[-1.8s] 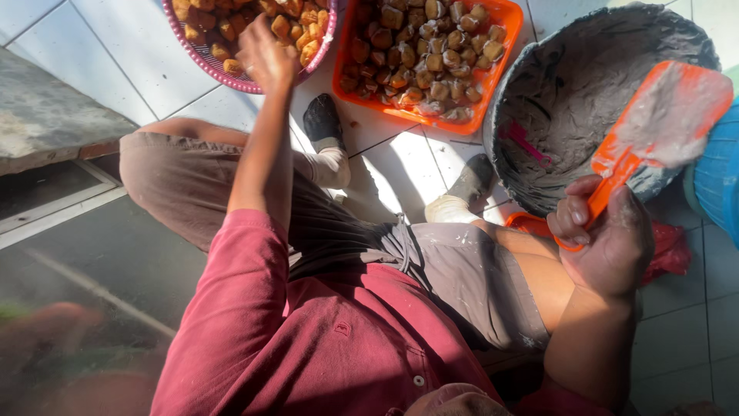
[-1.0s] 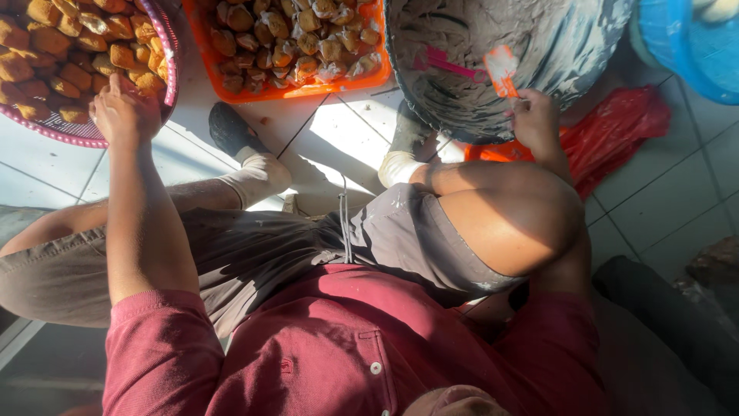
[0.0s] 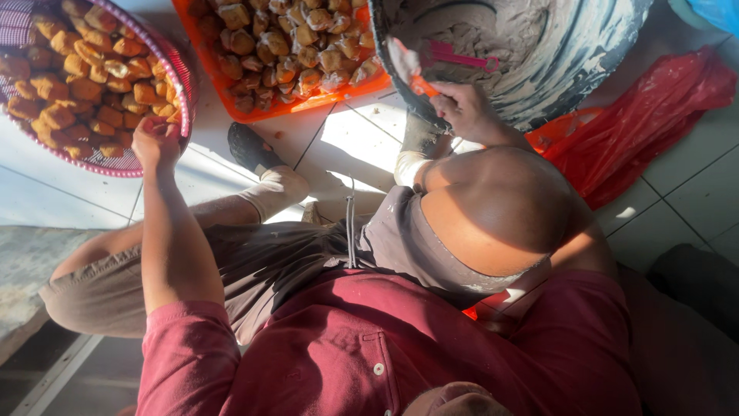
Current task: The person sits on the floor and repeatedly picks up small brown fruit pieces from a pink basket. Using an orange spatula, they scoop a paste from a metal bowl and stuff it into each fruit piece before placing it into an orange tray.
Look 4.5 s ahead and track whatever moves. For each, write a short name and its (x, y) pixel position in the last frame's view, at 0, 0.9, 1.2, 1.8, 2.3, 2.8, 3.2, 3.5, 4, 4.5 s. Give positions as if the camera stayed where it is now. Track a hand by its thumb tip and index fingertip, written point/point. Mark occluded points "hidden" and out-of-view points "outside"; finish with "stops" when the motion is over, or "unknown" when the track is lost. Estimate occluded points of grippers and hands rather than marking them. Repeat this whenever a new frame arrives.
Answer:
orange spatula: (416, 79) (423, 46) (451, 38) (403, 78) (422, 61) (414, 77) (376, 106) (386, 96) (453, 74) (480, 50)
small golden-brown piece: hidden (378, 126) (387, 142) (316, 63) (335, 113) (306, 83) (298, 91) (247, 92) (352, 56) hidden
left hand: (175, 118)/(168, 115) (374, 146)/(346, 132) (361, 152)/(352, 118) (323, 62)/(321, 45) (331, 172)/(322, 60) (325, 113)/(298, 64) (318, 111)/(292, 70) (268, 131)/(242, 85) (356, 53)/(354, 39) (173, 92)/(139, 76)
right hand: (436, 99)/(427, 90) (379, 153)/(405, 123) (417, 141)/(426, 116) (431, 120)/(405, 129) (440, 101)/(438, 77) (446, 112)/(456, 86) (401, 155)/(395, 134) (418, 133)/(396, 155) (485, 119)/(447, 141) (502, 116)/(472, 142)

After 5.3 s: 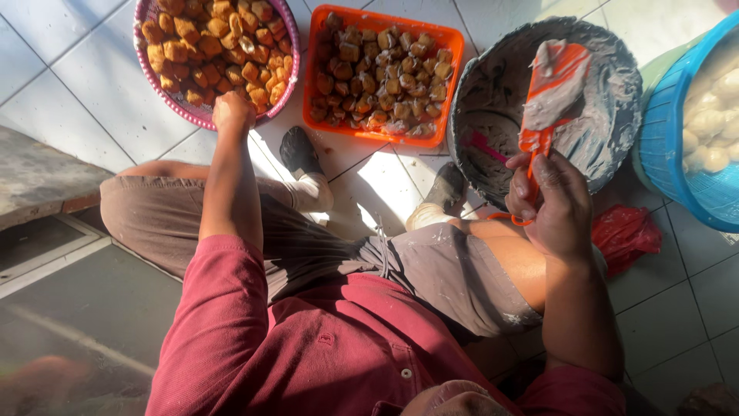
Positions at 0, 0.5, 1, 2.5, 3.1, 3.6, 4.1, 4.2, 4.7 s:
orange spatula: (545, 116) (505, 116) (521, 117) (505, 125) (452, 144) (536, 128) (649, 133) (654, 152) (704, 156)
small golden-brown piece: hidden (441, 130) (482, 158) (456, 128) (403, 84) (389, 122) hidden hidden hidden
left hand: (252, 100)/(241, 96) (442, 130)/(436, 126) (475, 177)/(471, 164) (463, 161)/(458, 92) (411, 89)/(420, 66) (403, 141)/(396, 119) (589, 293)/(655, 220) (650, 392)/outside (554, 347)/(614, 277)
right hand: (545, 157)/(516, 167) (467, 178)/(480, 161) (495, 167)/(494, 162) (511, 157)/(520, 145) (475, 172)/(483, 161) (543, 161)/(514, 167) (660, 169)/(606, 162) (685, 166)/(627, 158) (726, 182)/(677, 164)

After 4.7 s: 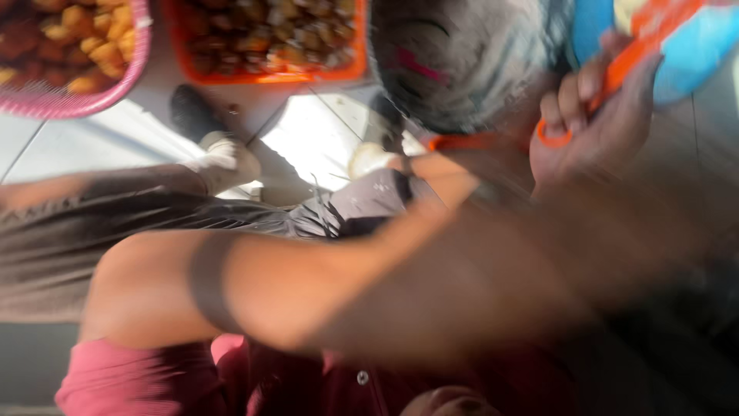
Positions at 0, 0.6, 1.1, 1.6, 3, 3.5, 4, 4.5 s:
orange spatula: (644, 40) (468, 77) (443, 58) (475, 7) (513, 11) outside (457, 33) (496, 8)
small golden-brown piece: hidden hidden hidden hidden (443, 73) (428, 75) (385, 11) (447, 33)
left hand: (516, 294)/(572, 220) (82, 64)/(20, 42) (94, 96)/(65, 93) (36, 27)/(28, 19) (436, 79)/(432, 48) (415, 86)/(431, 64) (401, 9)/(390, 6) (430, 90)/(430, 4)
right hand: (666, 68)/(616, 55) (472, 90)/(464, 91) (444, 62)/(435, 64) (477, 33)/(471, 30) (452, 88)/(462, 72) (461, 82)/(458, 76) (469, 77)/(435, 75) (495, 64)/(497, 36)

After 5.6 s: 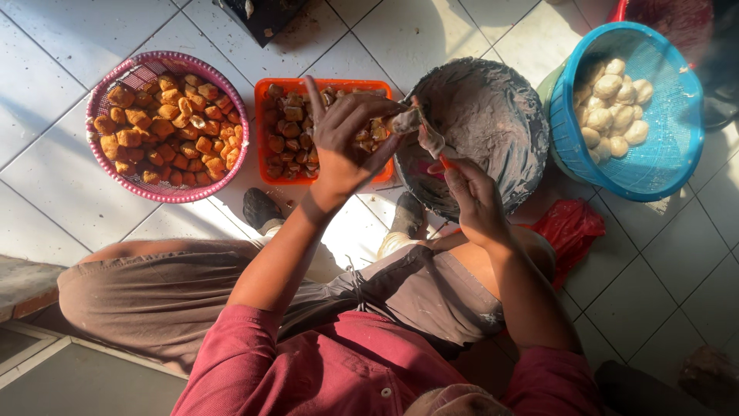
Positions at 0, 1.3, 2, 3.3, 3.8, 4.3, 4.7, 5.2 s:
orange spatula: (434, 141) (451, 143) (447, 138) (487, 127) (446, 152) (460, 139) (456, 152) (442, 149)
small golden-brown piece: hidden hidden hidden (445, 186) (423, 139) (426, 156) (416, 140) (388, 114)
left hand: (401, 127)/(395, 107) (231, 148)/(218, 143) (237, 153)/(229, 154) (430, 190)/(433, 175) (416, 150)/(413, 139) (413, 172)/(419, 113) (430, 157)/(423, 119) (387, 124)/(381, 104)
right hand: (449, 171)/(436, 164) (471, 175)/(443, 190) (463, 170)/(437, 183) (452, 187)/(455, 179) (464, 177)/(439, 183) (468, 166)/(461, 161) (462, 177)/(470, 171) (456, 176)/(455, 168)

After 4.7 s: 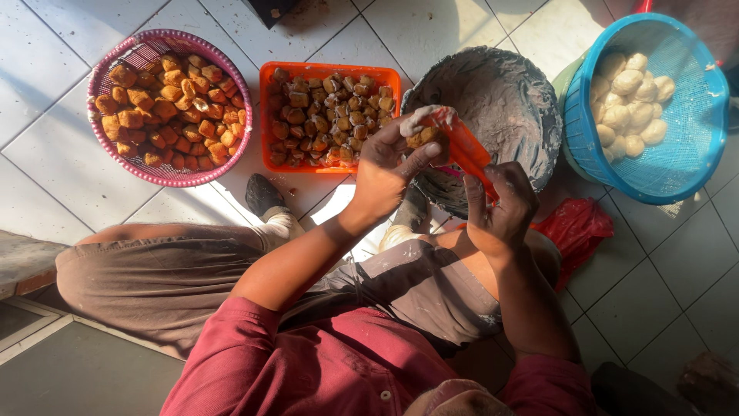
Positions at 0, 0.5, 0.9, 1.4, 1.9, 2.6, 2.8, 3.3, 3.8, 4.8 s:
orange spatula: (464, 147) (449, 143) (434, 143) (459, 138) (630, 123) (503, 163) (503, 151) (512, 132) (503, 155) (598, 115)
small golden-brown piece: (423, 133) (394, 105) (402, 130) (320, 141) hidden hidden hidden hidden hidden hidden
left hand: (436, 152)/(431, 111) (393, 116)/(387, 94) (402, 136)/(400, 116) (333, 141)/(326, 133) (265, 117)/(254, 104) (206, 167)/(173, 155) (204, 171)/(173, 158) (210, 165)/(178, 152) (223, 161)/(204, 159) (403, 84)/(414, 83)
right hand: (468, 173)/(478, 167) (462, 172)/(462, 164) (449, 178)/(434, 183) (476, 170)/(452, 182) (610, 157)/(580, 147) (502, 173)/(496, 172) (505, 161)/(499, 157) (513, 138)/(507, 135) (500, 163)/(494, 171) (563, 140)/(532, 152)

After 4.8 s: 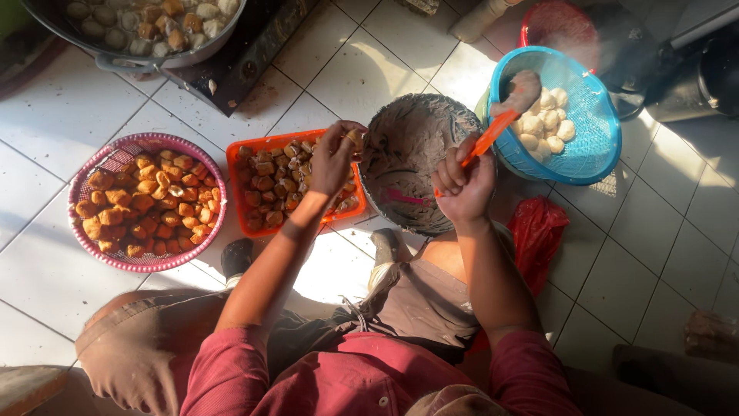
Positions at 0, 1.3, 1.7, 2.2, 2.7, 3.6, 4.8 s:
orange spatula: (503, 118) (406, 136) (422, 134) (410, 149) (395, 156) (427, 144) (434, 150)
small golden-brown piece: (353, 140) (385, 122) (386, 132) (353, 124) (325, 117) hidden hidden
left hand: (352, 133)/(361, 131) (382, 143)/(379, 119) (385, 153)/(377, 121) (354, 134)/(346, 115) (331, 134)/(333, 126) (190, 198)/(168, 196) (392, 186)/(392, 172)
right hand: (486, 143)/(467, 158) (423, 161)/(412, 162) (428, 157)/(437, 145) (422, 167)/(425, 162) (414, 170)/(398, 192) (442, 164)/(428, 189) (401, 190)/(409, 184)

